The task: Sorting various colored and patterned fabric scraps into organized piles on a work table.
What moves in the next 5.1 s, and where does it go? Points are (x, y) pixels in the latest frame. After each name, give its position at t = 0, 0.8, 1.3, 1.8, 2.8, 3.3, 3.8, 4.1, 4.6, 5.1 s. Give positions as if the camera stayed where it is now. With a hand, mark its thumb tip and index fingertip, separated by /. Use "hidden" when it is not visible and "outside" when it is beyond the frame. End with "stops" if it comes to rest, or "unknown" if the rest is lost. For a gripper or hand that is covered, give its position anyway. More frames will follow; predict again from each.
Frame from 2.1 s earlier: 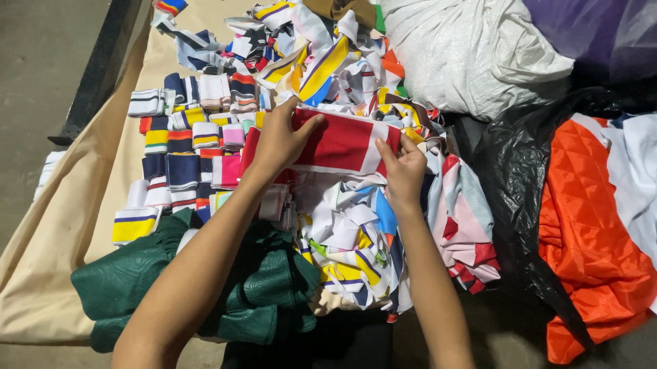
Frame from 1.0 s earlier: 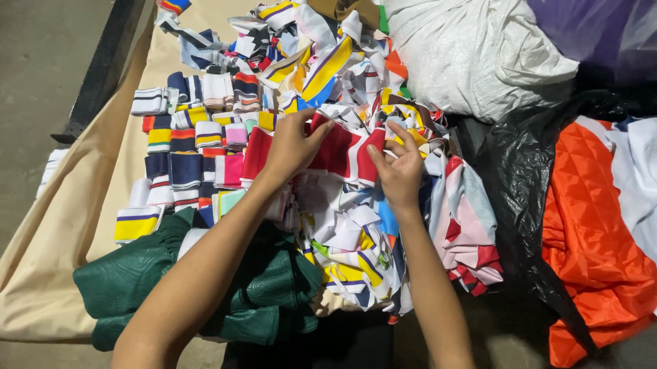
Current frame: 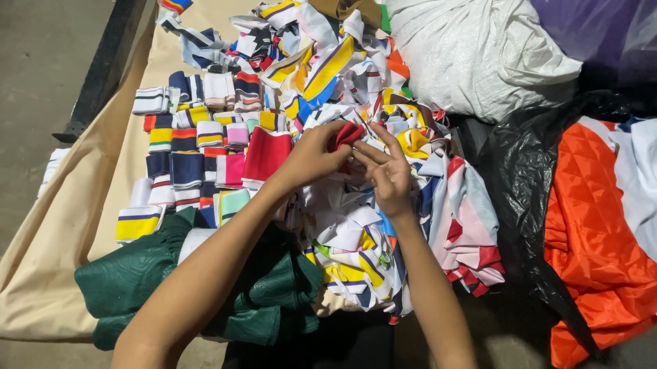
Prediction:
red fabric strip with white trim: (347, 136) (359, 146) (356, 143) (358, 142) (350, 148) (353, 150) (340, 158) (304, 156) (252, 156) (246, 156)
left hand: (350, 148)/(359, 135) (349, 132)/(345, 117) (341, 126)/(342, 124) (344, 128)/(345, 125) (348, 133)/(352, 131) (352, 130)/(362, 133) (351, 153)/(348, 139) (316, 143)/(319, 132) (266, 148)/(265, 132) (263, 146)/(260, 125)
right hand: (371, 165)/(376, 124) (369, 144)/(368, 133) (374, 142)/(370, 131) (376, 143)/(378, 132) (362, 158)/(355, 145) (357, 153)/(359, 151) (362, 159)/(354, 147) (323, 152)/(328, 136) (278, 149)/(282, 150) (270, 149)/(279, 142)

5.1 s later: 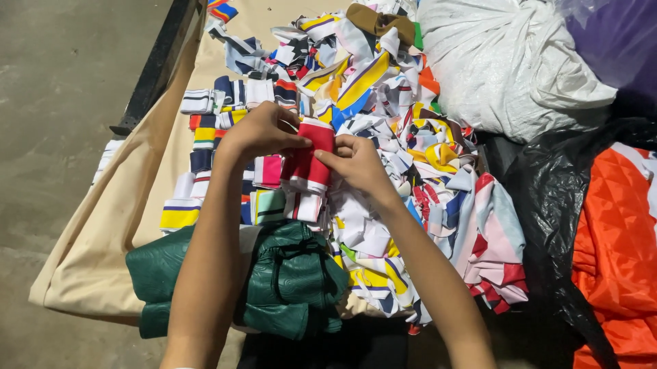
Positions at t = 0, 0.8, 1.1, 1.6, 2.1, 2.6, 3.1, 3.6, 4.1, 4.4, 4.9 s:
red fabric strip with white trim: (314, 156) (309, 165) (311, 163) (312, 159) (344, 159) stops
blue fabric strip with pink stripe: (351, 110) (351, 110) (351, 110) (351, 110) (351, 110) (351, 110) (357, 107) (373, 128) (371, 153) (381, 143) (387, 193)
left hand: (304, 149)/(301, 130) (292, 168)/(290, 143) (293, 171)/(288, 147) (299, 165)/(283, 134) (366, 169)/(371, 155) (393, 170)/(390, 158) (348, 109)/(353, 122) (373, 162)/(384, 126) (408, 201)/(381, 204) (389, 158)/(369, 162) (380, 179)/(386, 175)
right hand: (311, 152)/(318, 147) (312, 166)/(316, 162) (316, 162)/(325, 155) (317, 174)/(318, 171) (371, 171)/(370, 158) (379, 164)/(376, 172) (342, 148)/(340, 134) (405, 147)/(398, 144) (392, 170)/(371, 143) (411, 150)/(404, 152) (408, 160)/(440, 144)

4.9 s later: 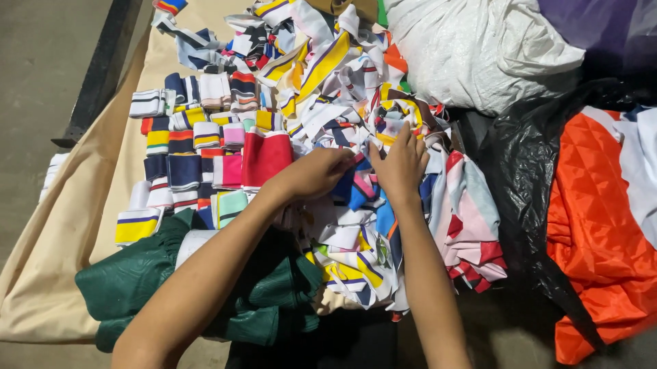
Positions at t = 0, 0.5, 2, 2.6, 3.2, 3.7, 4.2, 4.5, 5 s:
brown fabric strip with white lines: (423, 111) (423, 111) (399, 142) (374, 164) (358, 150) (341, 150) (357, 150) (350, 178) (333, 181)
left hand: (346, 168)/(353, 164) (352, 177)/(350, 115) (366, 149)/(366, 131) (362, 166)/(361, 165) (358, 134)/(357, 112) (319, 103)/(327, 106) (350, 154)/(346, 155) (350, 130)/(354, 167) (347, 138)/(349, 123)
right hand: (374, 145)/(405, 125) (388, 140)/(382, 157) (391, 131)/(393, 137) (400, 152)/(390, 123) (341, 176)/(343, 169) (376, 146)/(373, 142) (382, 140)/(391, 137) (393, 139)/(390, 145) (364, 148)/(372, 136)

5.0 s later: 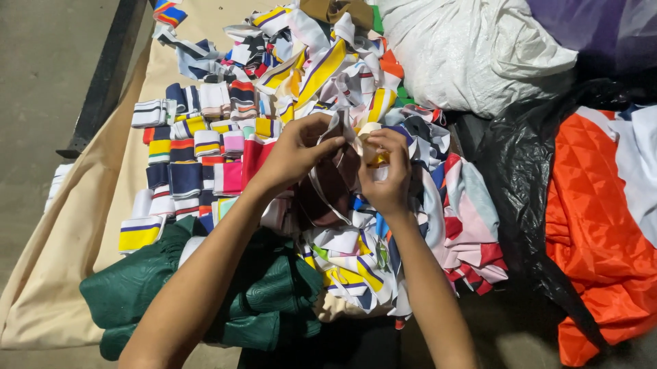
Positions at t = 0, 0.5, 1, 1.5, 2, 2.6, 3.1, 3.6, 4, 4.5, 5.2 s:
brown fabric strip with white lines: (331, 184) (333, 185) (338, 171) (367, 154) (351, 136) (361, 146) (350, 148) (346, 140) (351, 148) (348, 152) (343, 149)
left hand: (347, 143)/(348, 128) (349, 158)/(350, 128) (340, 131)/(338, 90) (377, 186)/(368, 110) (353, 141)/(348, 131) (369, 171)/(370, 138) (343, 143)/(335, 118) (351, 156)/(350, 120) (349, 158)/(358, 136) (352, 168)/(357, 142) (363, 188)/(368, 163)
right hand: (364, 152)/(371, 140) (381, 153)/(381, 148) (389, 149)/(387, 126) (404, 136)/(396, 133) (365, 156)/(389, 113) (384, 145)/(370, 163) (354, 157)/(371, 112) (358, 156)/(374, 119) (380, 173)/(382, 160) (373, 187)/(392, 177) (393, 192)/(409, 179)

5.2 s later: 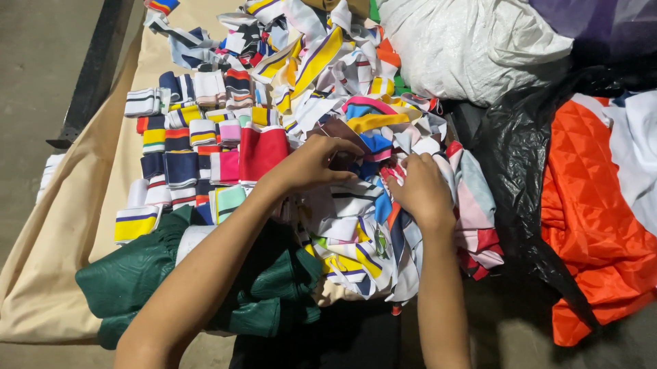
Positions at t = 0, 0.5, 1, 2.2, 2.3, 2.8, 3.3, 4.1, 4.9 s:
brown fabric strip with white lines: (340, 138) (338, 139) (338, 141) (328, 139) (328, 140) (335, 140) (323, 98) (312, 83) (324, 104)
large scissors with cloth-wrapped handles: (391, 173) (389, 175) (387, 161) (360, 149) (357, 153) (366, 160) (384, 148) (371, 180) (372, 192)
left hand: (360, 177)/(365, 153) (361, 178)/(363, 156) (360, 176)/(362, 158) (357, 160)/(347, 172) (358, 166)/(347, 177) (336, 137)/(342, 128) (333, 116)/(317, 72) (325, 104)/(304, 62) (337, 127)/(323, 80)
right hand: (389, 182)/(405, 169) (387, 196)/(404, 181) (393, 154)/(396, 138) (379, 151)/(377, 167) (360, 169)/(369, 177) (370, 161)/(363, 164) (429, 171)/(371, 185) (404, 225)/(378, 227) (403, 238)/(381, 240)

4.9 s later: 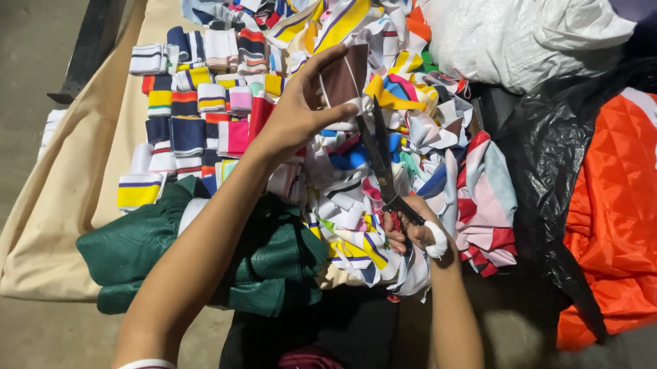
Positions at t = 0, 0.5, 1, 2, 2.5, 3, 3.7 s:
brown fabric strip with white lines: (343, 78) (353, 89) (354, 95) (356, 96) (359, 96) stops
left hand: (355, 107)/(345, 49) (367, 123)/(355, 61) (366, 129)/(353, 63) (369, 130)/(356, 62) (368, 125)/(359, 60) (371, 132)/(365, 61) (375, 132)/(370, 66)
right hand: (415, 233)/(390, 231) (405, 231)/(392, 229) (393, 230)/(390, 228) (386, 226)/(392, 232) (387, 227)/(391, 232) (392, 237)/(391, 231) (393, 232)/(393, 232)

